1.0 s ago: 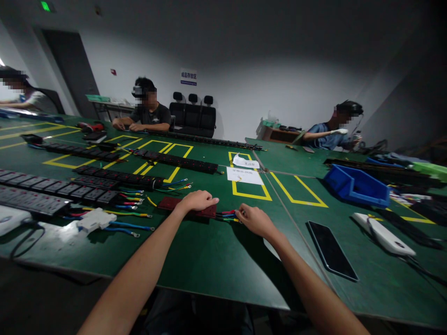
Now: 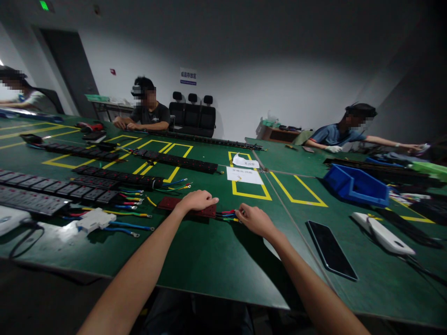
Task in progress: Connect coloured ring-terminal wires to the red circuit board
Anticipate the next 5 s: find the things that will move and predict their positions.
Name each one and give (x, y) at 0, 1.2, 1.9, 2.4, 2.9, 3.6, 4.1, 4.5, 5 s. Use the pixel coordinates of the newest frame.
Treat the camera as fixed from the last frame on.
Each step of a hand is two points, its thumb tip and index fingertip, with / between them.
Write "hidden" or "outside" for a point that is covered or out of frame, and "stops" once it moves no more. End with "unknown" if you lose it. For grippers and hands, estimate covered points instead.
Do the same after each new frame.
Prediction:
red circuit board module with coloured wires: (189, 207) (188, 207) (188, 207) (188, 207) (205, 208) (213, 195) (219, 197) (233, 201) (234, 199)
left hand: (220, 200)/(206, 207) (220, 200)/(206, 207) (220, 200)/(206, 207) (218, 199)/(209, 205) (218, 223)/(218, 203) (217, 203)/(225, 191) (222, 202)/(233, 195) (229, 208)/(236, 195) (222, 198)/(225, 195)
right hand: (237, 212)/(240, 216) (236, 212)/(240, 216) (236, 212)/(240, 216) (236, 212)/(240, 217) (248, 205)/(252, 211) (238, 209)/(237, 201) (236, 211)/(235, 194) (241, 211)/(244, 203) (241, 208)/(244, 200)

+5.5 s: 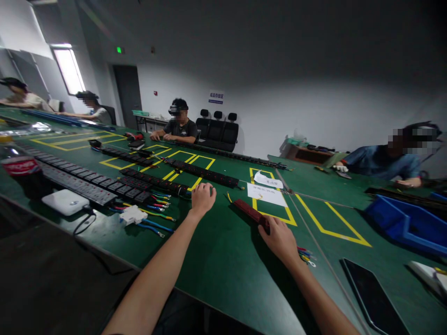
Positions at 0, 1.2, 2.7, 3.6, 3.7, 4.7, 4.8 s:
red circuit board module with coloured wires: (254, 215) (255, 215) (241, 197) stops
black socket strip with coloured wires: (154, 181) (171, 190) (176, 190) stops
left hand: (214, 189)/(213, 189) (247, 219)/(242, 218) (201, 205)/(201, 194) (202, 202)/(201, 194) (201, 207)/(203, 194) stops
right hand: (262, 226)/(263, 218) (262, 225)/(263, 217) (229, 208)/(225, 206) (227, 213)/(225, 215) stops

